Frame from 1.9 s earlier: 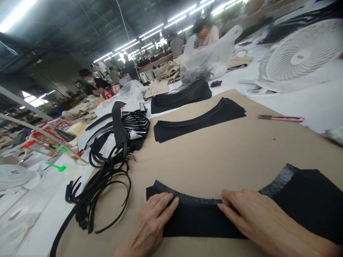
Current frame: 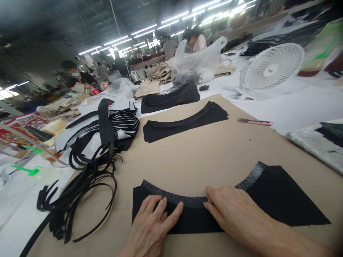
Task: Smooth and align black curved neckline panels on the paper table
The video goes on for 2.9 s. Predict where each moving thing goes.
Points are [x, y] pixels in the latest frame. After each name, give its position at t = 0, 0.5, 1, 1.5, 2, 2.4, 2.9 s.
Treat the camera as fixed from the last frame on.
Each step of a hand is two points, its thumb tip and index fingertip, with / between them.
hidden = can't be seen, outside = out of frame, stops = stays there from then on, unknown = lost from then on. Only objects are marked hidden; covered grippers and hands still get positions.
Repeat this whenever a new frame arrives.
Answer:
left hand: [167, 216]/[183, 204] [206, 227]/[210, 212] [202, 218]/[212, 207] [200, 216]/[215, 209] [225, 218]/[229, 203] [225, 213]/[233, 201] [227, 209]/[238, 199]
right hand: [210, 201]/[212, 206] [217, 199]/[219, 196] [240, 194]/[247, 203] [238, 194]/[244, 201] [240, 197]/[241, 194] [252, 189]/[255, 192] [252, 191]/[253, 190]

